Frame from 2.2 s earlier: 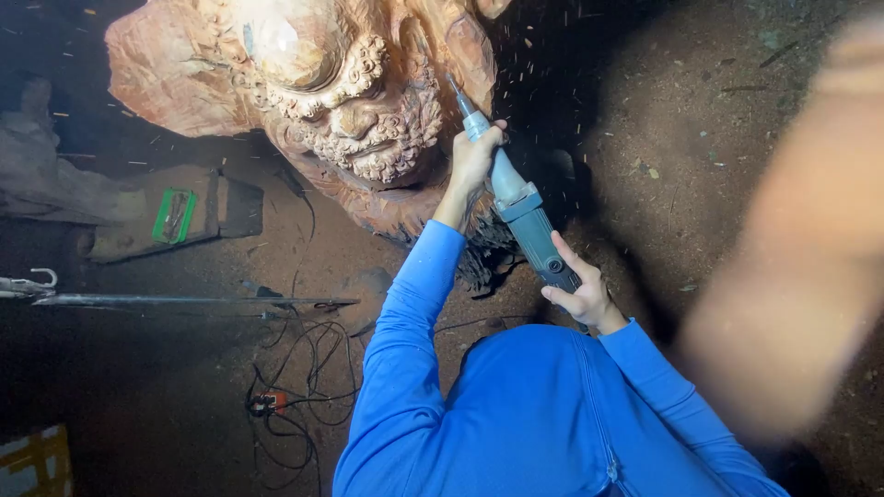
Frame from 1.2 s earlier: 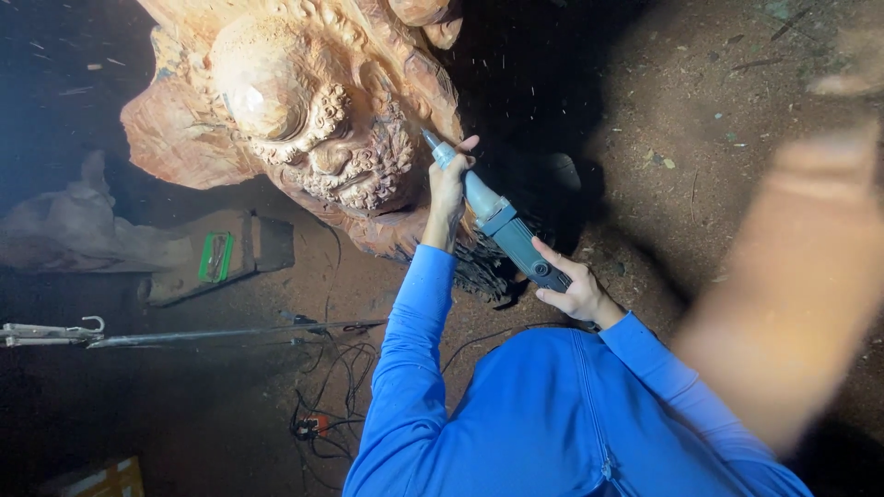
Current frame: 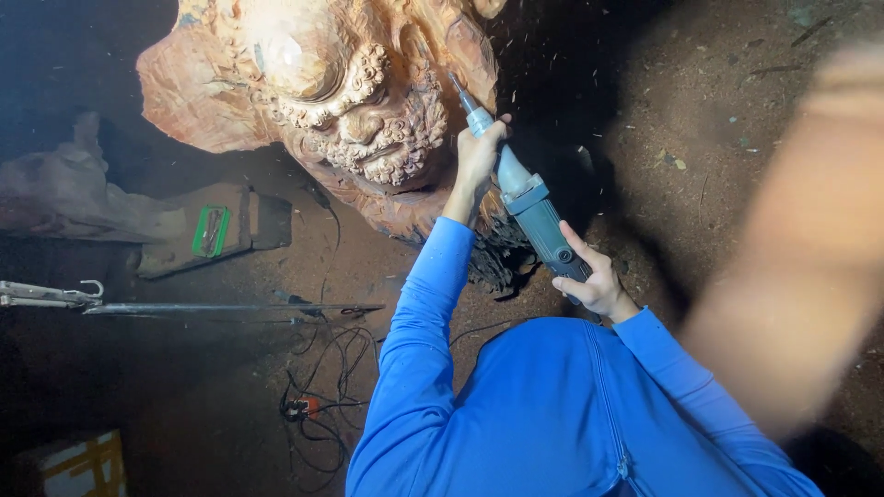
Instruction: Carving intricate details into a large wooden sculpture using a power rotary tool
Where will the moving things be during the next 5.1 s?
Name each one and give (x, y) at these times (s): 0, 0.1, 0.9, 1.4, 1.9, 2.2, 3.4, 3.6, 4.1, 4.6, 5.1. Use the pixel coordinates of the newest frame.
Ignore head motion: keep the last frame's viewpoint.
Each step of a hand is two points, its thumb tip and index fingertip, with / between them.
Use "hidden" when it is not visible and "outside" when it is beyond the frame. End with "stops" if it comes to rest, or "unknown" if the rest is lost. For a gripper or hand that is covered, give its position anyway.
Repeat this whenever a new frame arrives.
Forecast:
teal and silver rotary grinder: (528, 200) (527, 200) (513, 181) (547, 303) (586, 358) (595, 399) (550, 296) (531, 243) (518, 208) stops
left hand: (510, 131)/(510, 123) (509, 129)/(510, 123) (495, 105)/(509, 95) (574, 248)/(579, 251) (610, 303)/(621, 299) (622, 336)/(631, 333) (553, 221)/(557, 217) (521, 164)/(520, 152) (508, 129)/(503, 124) (506, 138)/(502, 126) (500, 140)/(496, 126)
right hand: (556, 279)/(561, 227) (556, 280)/(564, 225) (536, 281)/(554, 207) (514, 360)/(530, 322) (559, 417)/(561, 385) (565, 462)/(567, 456) (535, 368)/(575, 296) (528, 317)/(559, 242) (531, 285)/(544, 209) stops

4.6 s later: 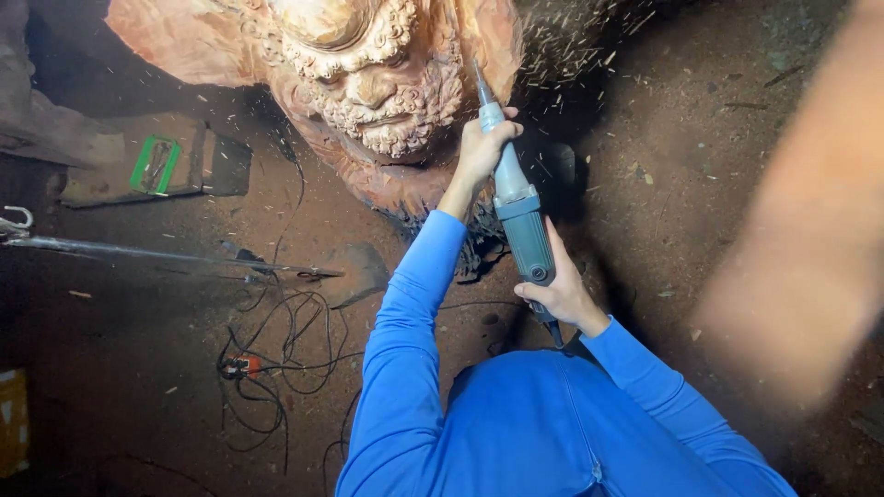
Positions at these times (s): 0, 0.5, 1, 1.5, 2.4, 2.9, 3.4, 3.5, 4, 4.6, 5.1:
teal and silver rotary grinder: (518, 207) (519, 209) (543, 196) (554, 194) (549, 184) (553, 182) (549, 183) (554, 191) (543, 252) (469, 276) (441, 272)
left hand: (522, 129)/(519, 116) (518, 131)/(515, 115) (525, 118)/(520, 115) (527, 118)/(524, 120) (517, 115)/(515, 107) (521, 114)/(517, 110) (517, 112)/(513, 116) (523, 117)/(518, 125) (552, 187)/(549, 170) (459, 221)/(466, 203) (412, 199)/(421, 179)
right hand: (519, 285)/(545, 214) (523, 285)/(549, 212) (561, 270)/(566, 193) (583, 256)/(577, 188) (584, 241)/(571, 171) (583, 240)/(571, 167) (580, 239)/(570, 168) (582, 251)/(574, 184) (541, 313)/(547, 282) (477, 331)/(490, 274) (480, 368)/(482, 259)

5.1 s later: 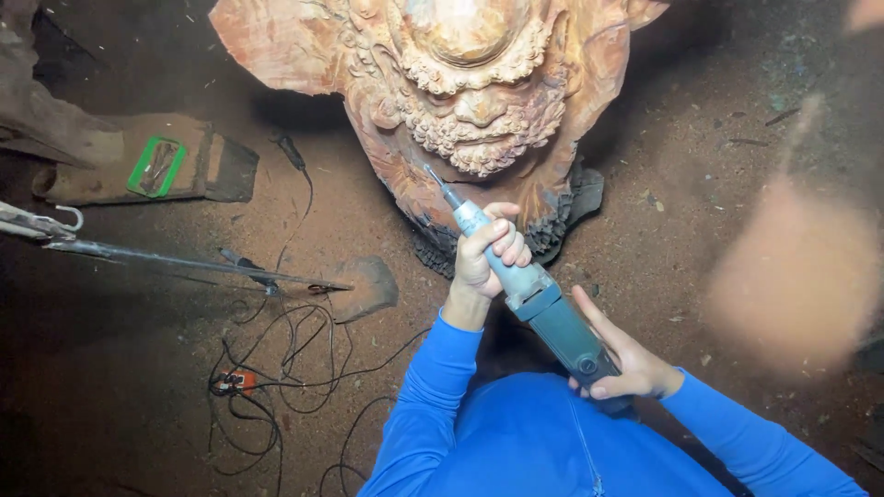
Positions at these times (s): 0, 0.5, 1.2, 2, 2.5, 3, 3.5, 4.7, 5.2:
teal and silver rotary grinder: (536, 301) (528, 288) (485, 278) stops
left hand: (505, 225)/(516, 205) (501, 198)/(526, 189) (484, 194)/(480, 202) (486, 195)/(471, 203) (486, 197)/(471, 205) (489, 197)/(473, 206) (483, 194)/(472, 203) stops
right hand: (584, 402)/(575, 288) (573, 404)/(584, 319) (497, 393)/(530, 320) (499, 395)/(535, 319) (495, 394)/(534, 320) (499, 397)/(536, 322) (497, 394)/(534, 318) (494, 397)/(533, 320) (491, 401)/(530, 324)

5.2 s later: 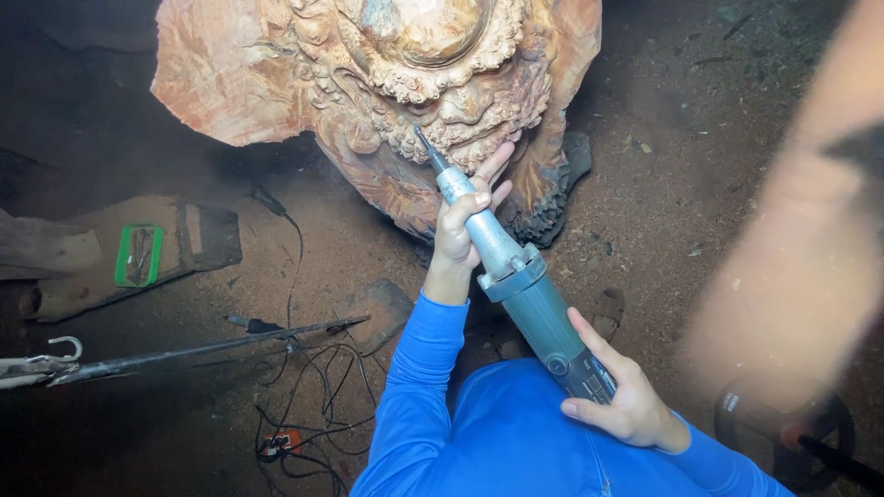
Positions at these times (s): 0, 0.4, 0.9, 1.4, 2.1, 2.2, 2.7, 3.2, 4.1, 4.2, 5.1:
left hand: (489, 196)/(483, 207) (482, 191)/(482, 205) (483, 183)/(479, 198) (482, 181)/(480, 193) (483, 181)/(484, 191) (484, 182)/(489, 188) (484, 184)/(505, 142) (481, 181)/(484, 190) (485, 182)/(502, 142) stops

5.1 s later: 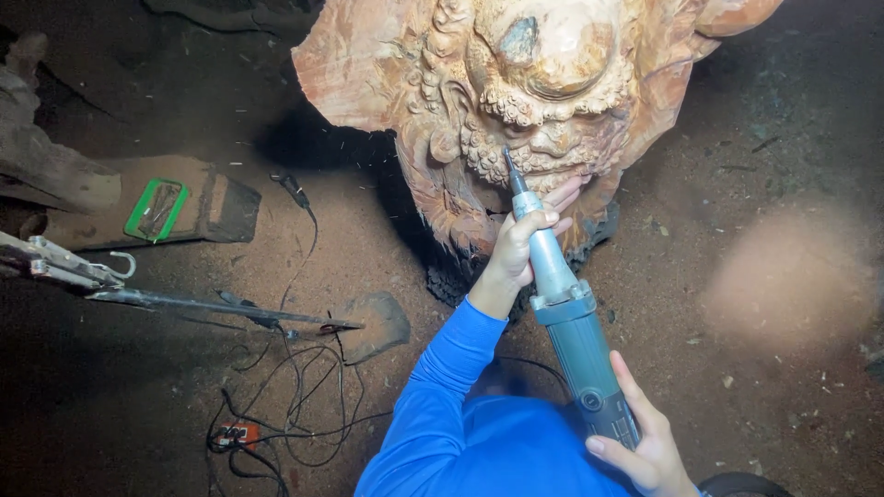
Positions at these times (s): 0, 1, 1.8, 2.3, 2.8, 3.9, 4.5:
teal and silver rotary grinder: (565, 308) (558, 308) (655, 356) (685, 303) (657, 272) stops
left hand: (557, 217)/(576, 182) (550, 215)/(576, 193) (646, 270)/(652, 267) (678, 208)/(675, 194) (647, 179)/(623, 154) (652, 184)/(634, 188) (646, 185)/(627, 199)
right hand: (590, 439)/(616, 356) (582, 440)/(607, 355) (707, 458)/(694, 375) (741, 399)/(733, 330) (700, 367)/(710, 306) stops

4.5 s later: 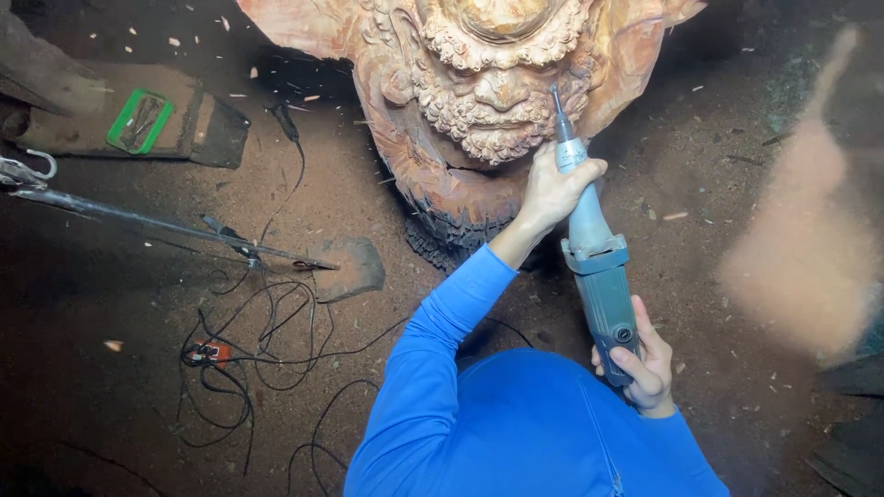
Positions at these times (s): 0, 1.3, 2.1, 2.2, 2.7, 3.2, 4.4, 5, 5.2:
teal and silver rotary grinder: (597, 258) (600, 259) (605, 255) (606, 254) (610, 247) (611, 246) (513, 298) (480, 273) (481, 268)
left hand: (600, 163)/(580, 176) (603, 159)/(582, 162) (601, 160)/(581, 160) (603, 161)/(581, 162) (608, 154)/(593, 163) (610, 158)/(598, 165) (512, 220)/(534, 180) (484, 186)/(517, 154) (482, 183)/(518, 151)
right hand: (615, 351)/(638, 296) (617, 346)/(637, 298) (627, 343)/(643, 290) (630, 342)/(644, 289) (637, 329)/(646, 279) (639, 326)/(645, 274) (530, 389)/(559, 340) (483, 387)/(522, 336) (482, 382)/(519, 331)

